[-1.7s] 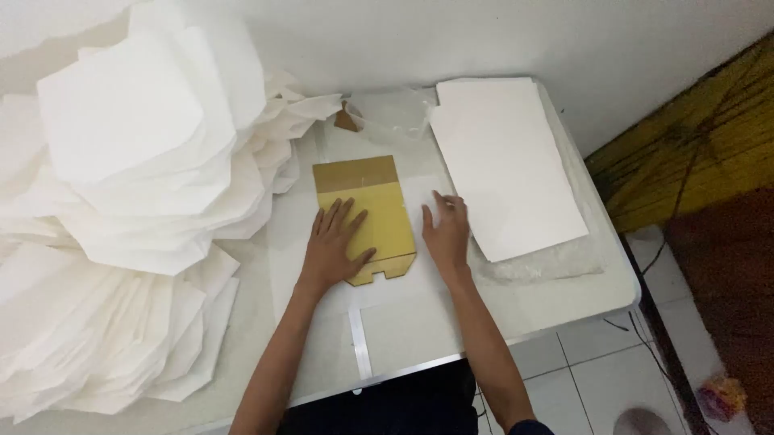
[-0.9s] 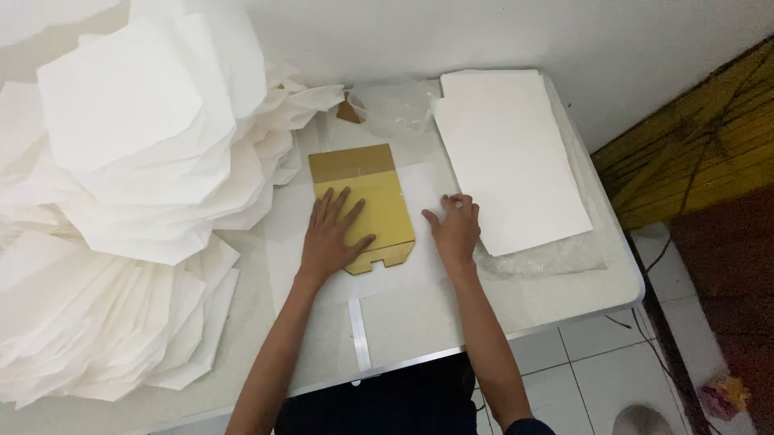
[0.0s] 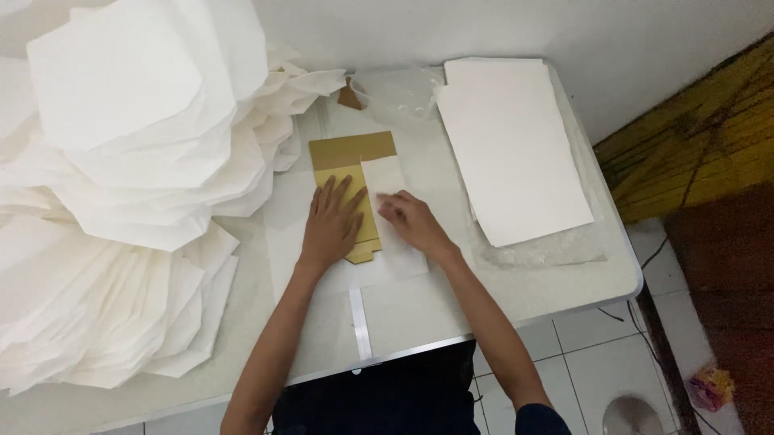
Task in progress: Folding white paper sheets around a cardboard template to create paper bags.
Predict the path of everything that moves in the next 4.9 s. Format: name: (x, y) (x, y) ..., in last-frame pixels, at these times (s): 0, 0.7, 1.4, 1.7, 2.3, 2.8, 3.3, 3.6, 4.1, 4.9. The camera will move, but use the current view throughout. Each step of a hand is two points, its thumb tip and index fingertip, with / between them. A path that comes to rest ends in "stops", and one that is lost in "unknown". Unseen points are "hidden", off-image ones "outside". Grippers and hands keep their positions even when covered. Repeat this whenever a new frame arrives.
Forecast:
left hand: (361, 215)/(366, 191) (357, 216)/(366, 191) (364, 213)/(351, 182) (365, 213)/(355, 182) (371, 215)/(342, 179) (367, 212)/(344, 179) (369, 206)/(354, 176) (404, 182)/(408, 163) (395, 188)/(407, 169) (396, 192)/(405, 166)
right hand: (384, 210)/(379, 191) (379, 212)/(369, 187) (378, 212)/(369, 189) (377, 213)/(366, 189) (378, 216)/(374, 190) (376, 216)/(369, 190) (378, 217)/(369, 191) (379, 219)/(377, 199) (401, 249)/(403, 218) (425, 211)/(426, 212)

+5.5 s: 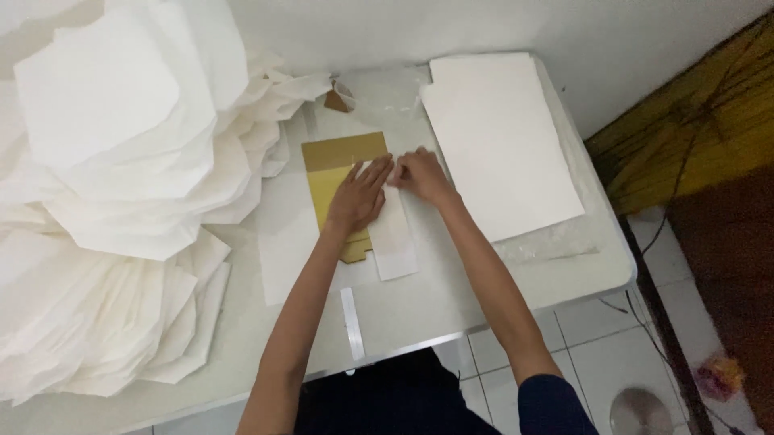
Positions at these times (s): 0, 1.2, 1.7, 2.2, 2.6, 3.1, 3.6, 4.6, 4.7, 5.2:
left hand: (383, 191)/(393, 165) (382, 192)/(385, 152) (351, 176)/(352, 156) (308, 247)/(276, 225) (297, 244)/(280, 231) (367, 217)/(352, 189) (370, 223)/(357, 190) (371, 224)/(358, 190) (371, 225)/(357, 191) (363, 221)/(358, 192)
right hand: (392, 186)/(399, 182) (390, 189)/(386, 188) (386, 193)/(381, 193) (388, 192)/(367, 184) (390, 191)/(368, 182) (391, 192)/(369, 181) (388, 195)/(369, 181) (385, 196)/(367, 182) (385, 196)/(367, 182) (377, 205)/(364, 178)

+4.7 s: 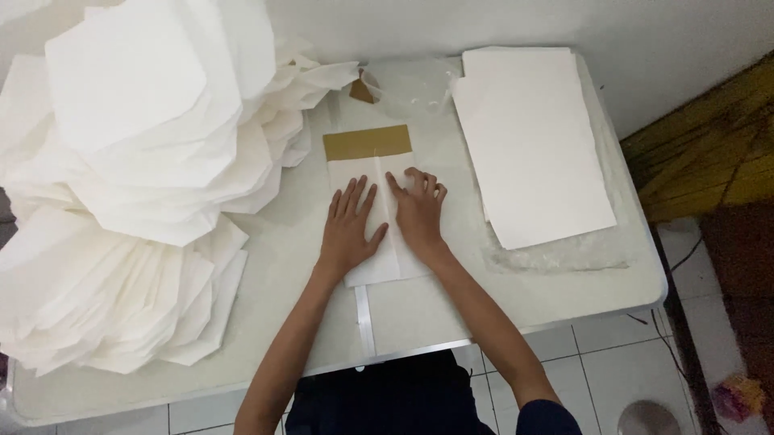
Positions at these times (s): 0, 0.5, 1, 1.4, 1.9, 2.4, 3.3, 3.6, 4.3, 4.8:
left hand: (389, 223)/(377, 187) (381, 218)/(378, 188) (385, 222)/(379, 190) (383, 222)/(376, 189) (383, 208)/(376, 180) (379, 208)/(374, 178) (378, 210)/(372, 180) stops
right hand: (404, 194)/(387, 178) (397, 202)/(385, 174) (397, 202)/(387, 172) (396, 202)/(384, 173) (394, 203)/(382, 173) (390, 199)/(381, 173) (383, 199)/(385, 169) (399, 211)/(392, 185) stops

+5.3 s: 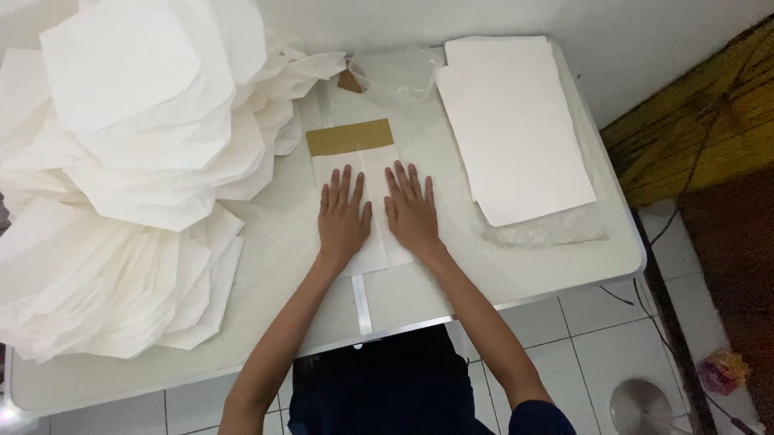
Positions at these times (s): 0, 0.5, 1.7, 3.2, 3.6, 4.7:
left hand: (369, 202)/(362, 175) (368, 203)/(361, 173) (356, 179)/(337, 153) (361, 227)/(360, 216) (361, 232)/(362, 215) (354, 224)/(355, 207)
right hand: (387, 197)/(385, 170) (386, 197)/(384, 170) (365, 181)/(351, 151) (397, 263)/(386, 222) (403, 262)/(380, 225) (389, 245)/(378, 219)

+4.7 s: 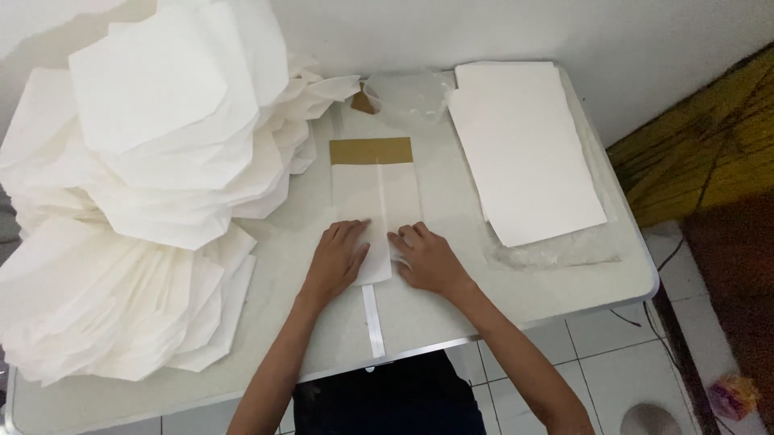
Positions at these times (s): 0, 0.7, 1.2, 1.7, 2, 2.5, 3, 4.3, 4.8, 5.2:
left hand: (368, 244)/(369, 227) (365, 242)/(378, 234) (386, 265)/(371, 242) (359, 264)/(369, 244) (356, 268)/(368, 244) (348, 240)/(366, 233) (363, 244)/(363, 236) stops
right hand: (401, 265)/(390, 239) (395, 255)/(387, 240) (399, 246)/(390, 231) (405, 254)/(397, 240) (403, 253)/(393, 239) (407, 246)/(400, 233) (400, 241)/(393, 232) (400, 243)/(405, 228) (405, 243)/(401, 243) (411, 247)/(399, 233)

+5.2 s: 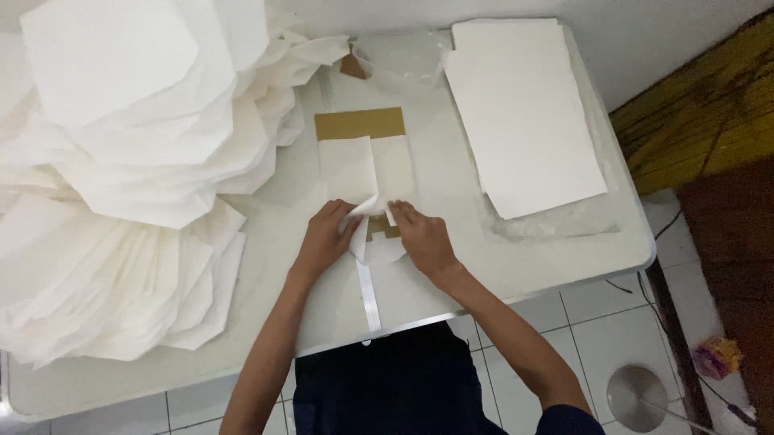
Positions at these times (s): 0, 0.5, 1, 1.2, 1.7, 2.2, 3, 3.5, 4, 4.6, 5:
left hand: (360, 216)/(361, 211) (358, 215)/(357, 208) (354, 209)/(354, 204) (354, 210)/(354, 204) (369, 213)/(387, 184) (370, 196)/(380, 190) (352, 219)/(356, 180) (353, 213)/(352, 171) (358, 210)/(369, 183) (345, 204)/(349, 184) (360, 210)/(365, 190)
right hand: (405, 221)/(392, 207) (403, 225)/(399, 188) (397, 207)/(396, 199) (391, 210)/(393, 200) (386, 211)/(391, 197) (388, 205)/(391, 200) (388, 203)/(389, 201) (388, 199)/(392, 190) (390, 200)/(389, 190) (387, 200)/(386, 199) (391, 201)/(379, 186)

